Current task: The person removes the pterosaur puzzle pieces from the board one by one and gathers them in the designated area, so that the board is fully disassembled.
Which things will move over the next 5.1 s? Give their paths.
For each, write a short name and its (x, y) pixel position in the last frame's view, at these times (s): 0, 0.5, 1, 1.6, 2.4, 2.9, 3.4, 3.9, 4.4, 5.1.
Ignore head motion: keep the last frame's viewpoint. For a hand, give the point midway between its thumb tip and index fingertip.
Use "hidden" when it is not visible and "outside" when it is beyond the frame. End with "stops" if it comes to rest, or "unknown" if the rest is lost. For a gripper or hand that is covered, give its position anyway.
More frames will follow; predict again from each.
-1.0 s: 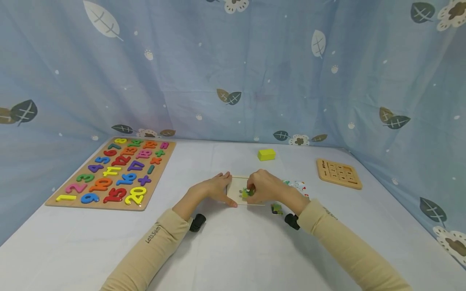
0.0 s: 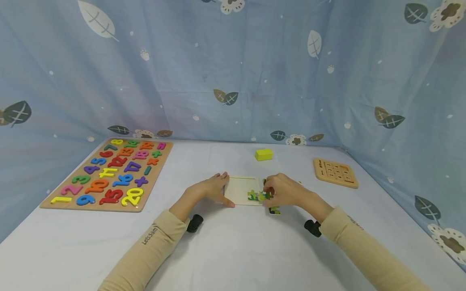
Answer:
green jigsaw puzzle piece: (265, 196) (276, 201) (284, 206) (289, 209) stops
right hand: (264, 201) (275, 206) (285, 210) (291, 215) (281, 209) (262, 201) (249, 198) (248, 200) (248, 201) (254, 200)

